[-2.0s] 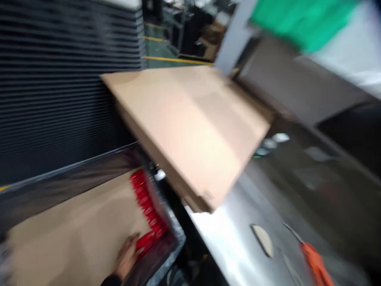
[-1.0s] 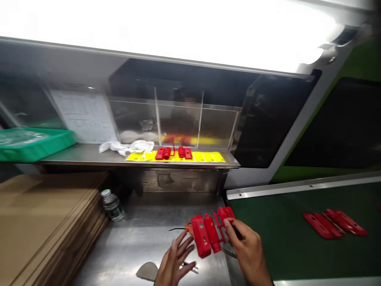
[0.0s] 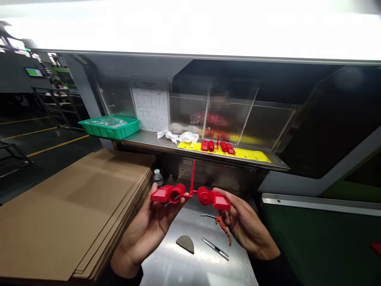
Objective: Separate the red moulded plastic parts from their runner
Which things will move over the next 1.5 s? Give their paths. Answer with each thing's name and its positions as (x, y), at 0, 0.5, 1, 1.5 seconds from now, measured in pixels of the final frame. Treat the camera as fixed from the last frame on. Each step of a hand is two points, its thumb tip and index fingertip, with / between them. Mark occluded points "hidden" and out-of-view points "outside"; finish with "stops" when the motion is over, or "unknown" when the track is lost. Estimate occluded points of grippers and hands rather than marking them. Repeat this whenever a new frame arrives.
red moulded plastic parts on a runner: (190, 195) (176, 210) (185, 225) (197, 229)
left hand: (154, 190)/(168, 187) (153, 203)/(166, 196) (166, 200)/(172, 201) (160, 205)/(181, 201)
right hand: (225, 193)/(217, 190) (218, 206)/(206, 193) (223, 256)/(220, 206) (242, 235)/(234, 217)

